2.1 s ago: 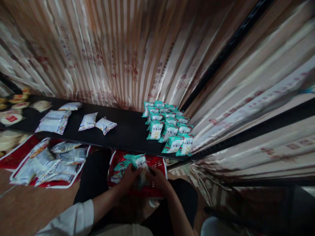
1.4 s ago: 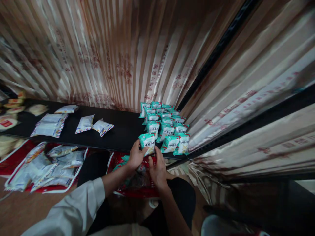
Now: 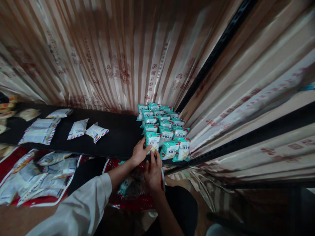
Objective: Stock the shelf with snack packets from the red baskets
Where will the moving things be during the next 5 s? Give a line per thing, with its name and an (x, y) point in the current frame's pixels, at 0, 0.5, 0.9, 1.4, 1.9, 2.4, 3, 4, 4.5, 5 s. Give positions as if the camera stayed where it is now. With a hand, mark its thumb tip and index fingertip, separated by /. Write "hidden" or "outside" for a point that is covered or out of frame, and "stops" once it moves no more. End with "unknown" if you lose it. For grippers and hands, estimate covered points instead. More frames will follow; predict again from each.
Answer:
teal and white snack packet: hidden hidden hidden (122, 174) (122, 175) (121, 176) (127, 158) (129, 128) (131, 113) (131, 112)
left hand: (151, 146)/(148, 137) (149, 148)/(146, 139) (140, 152)/(142, 148) (115, 177)/(120, 169) (113, 175)/(118, 168) (115, 177)/(123, 166) (125, 151)/(126, 141) (130, 127)/(126, 124) (131, 112)/(128, 111) (132, 111)/(130, 110)
right hand: (149, 161)/(151, 150) (149, 161)/(151, 151) (147, 163)/(150, 152) (130, 177)/(128, 172) (131, 178)/(127, 173) (131, 175)/(129, 164) (134, 163)/(135, 155) (131, 140)/(136, 131) (128, 129)/(130, 121) (129, 126)/(131, 119)

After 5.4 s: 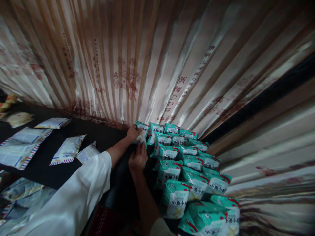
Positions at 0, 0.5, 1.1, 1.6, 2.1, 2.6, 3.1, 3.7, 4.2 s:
teal and white snack packet: hidden hidden hidden hidden outside outside outside (135, 174) (139, 140)
left hand: (142, 129)/(138, 126) (141, 130)/(138, 132) (124, 201)/(130, 197) unknown
right hand: (135, 153)/(139, 142) (137, 154)/(141, 144) (131, 232)/(127, 216) outside/(125, 229) outside/(130, 227) outside outside (136, 187)/(143, 179) (136, 158)/(142, 145)

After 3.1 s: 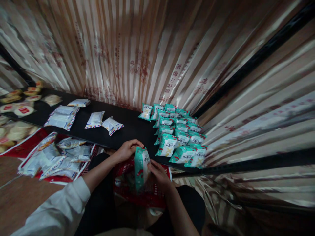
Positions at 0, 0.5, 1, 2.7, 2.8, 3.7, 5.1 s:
teal and white snack packet: (141, 168) (144, 135) (145, 116) (152, 117) stops
left hand: (141, 146)/(142, 148) (141, 141)/(139, 135) (141, 119)/(141, 115) unknown
right hand: (148, 164)/(144, 161) (146, 136)/(150, 135) (145, 124)/(149, 117) (150, 127)/(153, 118) (149, 128)/(152, 118) (138, 179)/(134, 178) (149, 153)/(155, 147)

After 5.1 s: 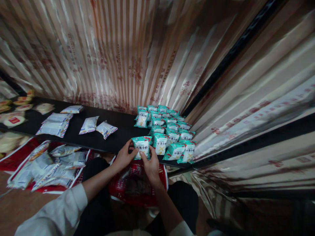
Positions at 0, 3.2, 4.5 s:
teal and white snack packet: (142, 147) (146, 122) (149, 123)
left hand: (137, 149)/(134, 141) (136, 117)/(139, 117) (157, 155)/(154, 146)
right hand: (142, 152)/(148, 147) (142, 135)/(147, 125) (172, 162)/(183, 157)

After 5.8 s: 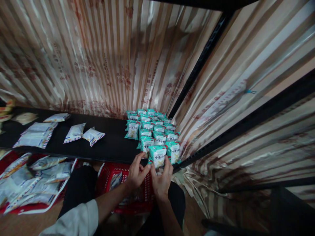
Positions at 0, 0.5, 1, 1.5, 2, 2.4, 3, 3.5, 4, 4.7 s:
teal and white snack packet: (147, 146) (147, 146) (147, 146) (147, 146) (148, 147) (148, 147) (136, 146) (136, 144) (149, 148) (151, 147)
teal and white snack packet: (158, 157) (126, 142) (131, 135) (132, 135) (132, 136) (132, 137) (132, 133) (132, 133) (135, 138) (135, 140)
left hand: (147, 164)/(144, 153) (126, 148)/(122, 141) (129, 141)/(128, 134) (130, 141)/(128, 133) (131, 141)/(129, 134) (131, 141)/(128, 133) (126, 142)/(125, 137) (128, 144)/(128, 139) (132, 144)/(129, 136) (130, 146)/(129, 139)
right hand: (153, 163)/(165, 156) (127, 161)/(131, 148) (129, 152)/(130, 142) (130, 153)/(131, 144) (144, 153)/(156, 147) (144, 152)/(155, 147) (132, 151)/(143, 144) (131, 150)/(143, 143) (144, 152)/(157, 147) (146, 151)/(157, 146)

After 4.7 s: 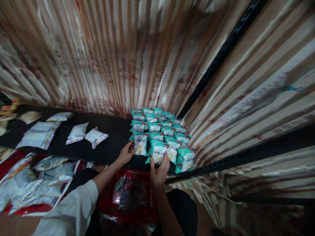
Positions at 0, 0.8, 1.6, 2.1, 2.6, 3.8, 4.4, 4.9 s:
left hand: (135, 149)/(134, 141) (136, 151)/(134, 143) (136, 152)/(133, 142) (137, 153)/(135, 142) (137, 152)/(136, 142) (143, 147)/(139, 137) stops
right hand: (153, 158)/(166, 152) (151, 157)/(165, 151) (152, 160)/(166, 153) (155, 135)/(154, 127) (137, 130)/(134, 119) (143, 132)/(137, 126) (138, 124)/(134, 113) (140, 124)/(134, 118)

